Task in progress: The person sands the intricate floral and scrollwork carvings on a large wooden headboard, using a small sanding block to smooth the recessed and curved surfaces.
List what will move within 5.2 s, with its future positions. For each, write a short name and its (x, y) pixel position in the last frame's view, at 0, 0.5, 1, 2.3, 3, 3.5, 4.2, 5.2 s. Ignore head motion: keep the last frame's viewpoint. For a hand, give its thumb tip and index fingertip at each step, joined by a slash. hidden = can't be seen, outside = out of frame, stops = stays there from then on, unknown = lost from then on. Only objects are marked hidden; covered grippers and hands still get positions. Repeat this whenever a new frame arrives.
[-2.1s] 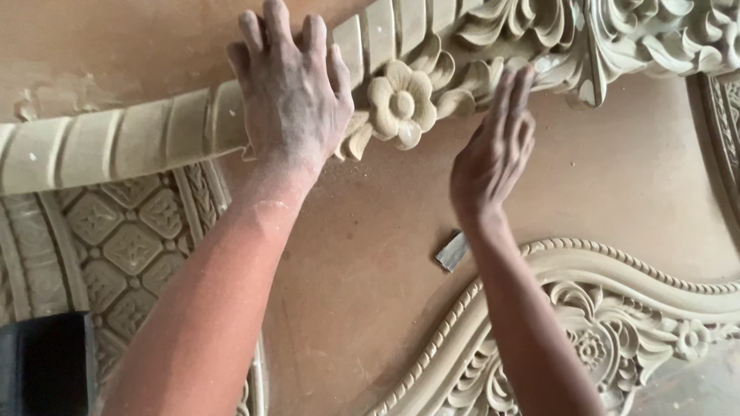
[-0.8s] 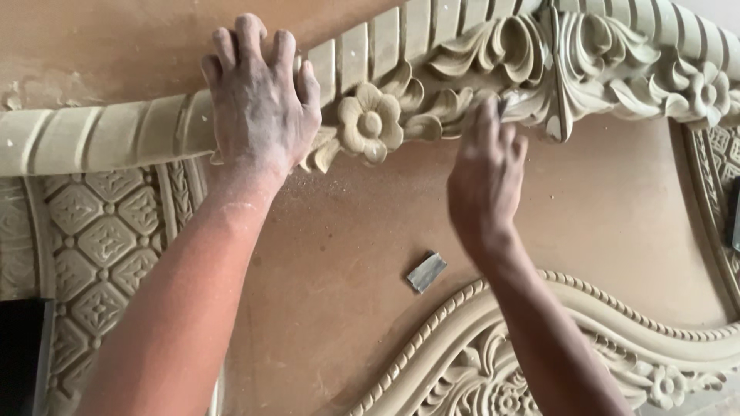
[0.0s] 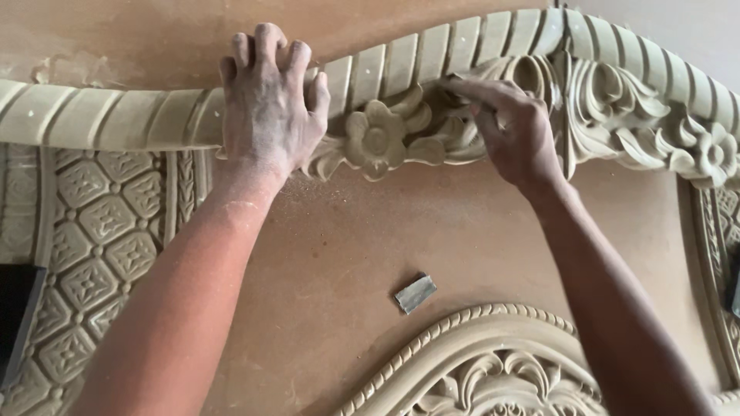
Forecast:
small dark folded sandpaper piece: (451, 83) (445, 94) hidden (436, 93) hidden hidden hidden hidden
left hand: (316, 78)/(296, 64) (320, 81)/(295, 66) (313, 81)/(289, 68) (312, 85)/(291, 68) (314, 84)/(291, 73) (311, 86)/(290, 72) (314, 85)/(287, 73) (308, 90)/(284, 77)
right hand: (483, 98)/(471, 71) (471, 102)/(453, 87) (482, 106)/(470, 90) (462, 104)/(440, 97) (532, 75)/(511, 83) (488, 96)/(479, 100) (544, 36)/(517, 53) (486, 74)/(480, 90)

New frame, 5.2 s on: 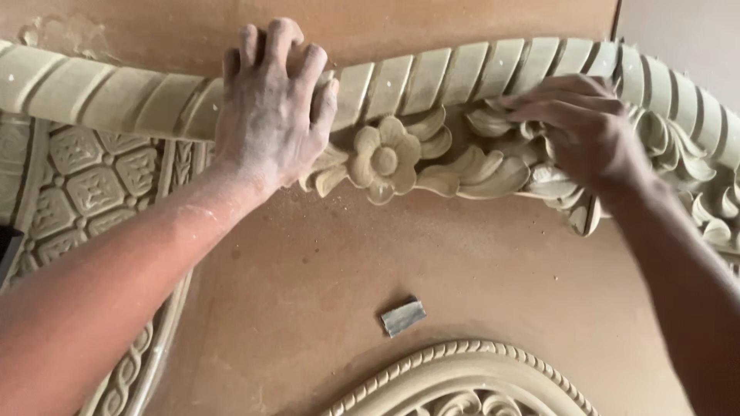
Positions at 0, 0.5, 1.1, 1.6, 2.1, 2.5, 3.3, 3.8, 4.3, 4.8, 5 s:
small dark folded sandpaper piece: hidden (554, 81) (538, 91) (594, 70) (630, 99) (552, 144) (514, 123) (512, 127) (520, 125) (520, 118) (600, 124)
left hand: (331, 87)/(307, 69) (331, 83)/(311, 59) (332, 83)/(311, 64) (331, 84)/(310, 66) (327, 83)/(308, 64) (327, 81)/(308, 64) (330, 79)/(310, 55) (332, 77)/(314, 51) (333, 74)/(314, 42) (332, 72)/(312, 51) (329, 77)/(310, 55)
right hand: (529, 102)/(520, 118) (575, 79)/(565, 76) (517, 118)/(501, 114) (570, 88)/(551, 96) (645, 101)/(649, 94) (534, 154)/(560, 130) (491, 107)/(488, 103) (498, 110)/(502, 118) (504, 112)/(508, 115) (503, 106)/(508, 104) (576, 107)/(567, 115)

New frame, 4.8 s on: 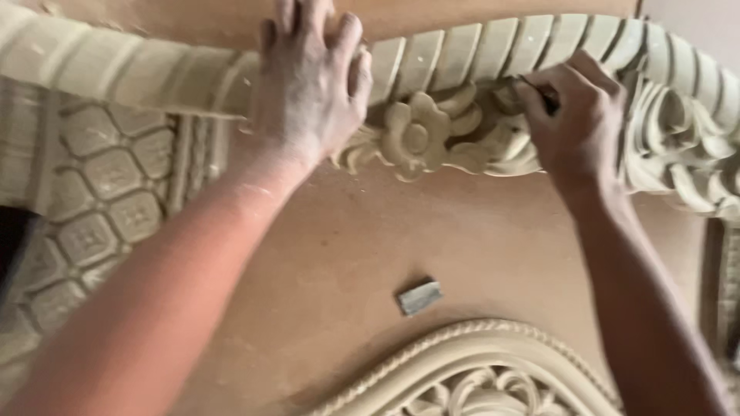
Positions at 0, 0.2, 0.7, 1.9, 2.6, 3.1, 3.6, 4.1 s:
small dark folded sandpaper piece: (547, 99) (626, 105) (516, 91) (519, 92) (497, 108) (503, 114) (495, 123) (441, 146)
left hand: (362, 52)/(341, 30) (359, 58)/(340, 34) (358, 57)/(340, 36) (351, 53)/(334, 44) (347, 55)/(327, 36) (347, 54)/(331, 38) (351, 52)/(330, 39) (347, 56)/(330, 31)
right hand: (530, 87)/(536, 85) (603, 88)/(593, 96) (486, 86)/(487, 90) (512, 77)/(510, 84) (480, 91)/(478, 94) (481, 97)/(481, 100) (484, 104)/(480, 114) (442, 143)/(447, 128)

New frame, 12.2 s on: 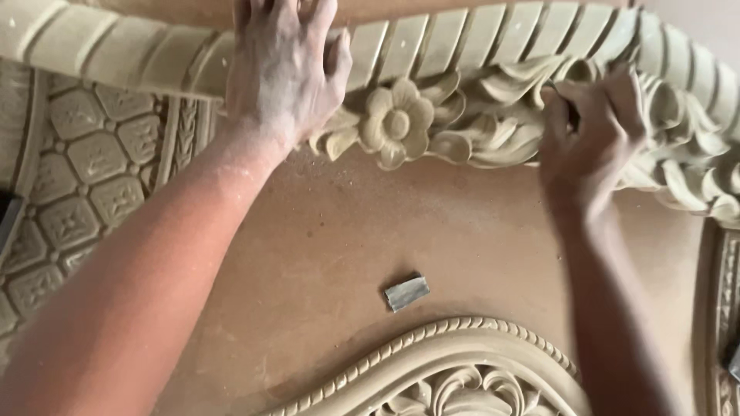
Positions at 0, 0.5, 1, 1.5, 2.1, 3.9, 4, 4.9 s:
small dark folded sandpaper piece: (570, 116) (555, 105) (556, 104) (511, 136) (549, 124) (676, 47) (674, 47) (547, 120)
left hand: (341, 34)/outside (346, 39)/(325, 8) (346, 36)/(328, 2) (344, 32)/(322, 7) (338, 31)/(317, 7) unknown
right hand: (546, 98)/(542, 100) (540, 98)/(535, 105) (553, 98)/(540, 102) (532, 115)/(529, 124) (540, 109)/(544, 113) (585, 89)/(583, 89) (595, 84)/(591, 82) (547, 107)/(544, 118)

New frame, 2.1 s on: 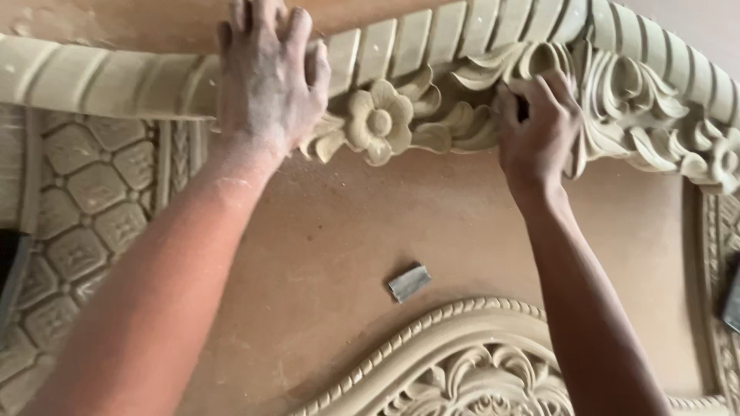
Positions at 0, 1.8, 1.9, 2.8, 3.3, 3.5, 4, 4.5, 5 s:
small dark folded sandpaper piece: (520, 107) (621, 26) (619, 26) (518, 104) (550, 95) (568, 86) (556, 87) (542, 67) (546, 75)
right hand: (510, 95)/(514, 98) (548, 72)/(546, 72) (555, 66)/(552, 64) (516, 91)/(515, 103) (525, 80)/(531, 83) (541, 65)/(539, 75) (541, 86)/(539, 96) (539, 56)/(532, 75) (537, 67)/(534, 80)

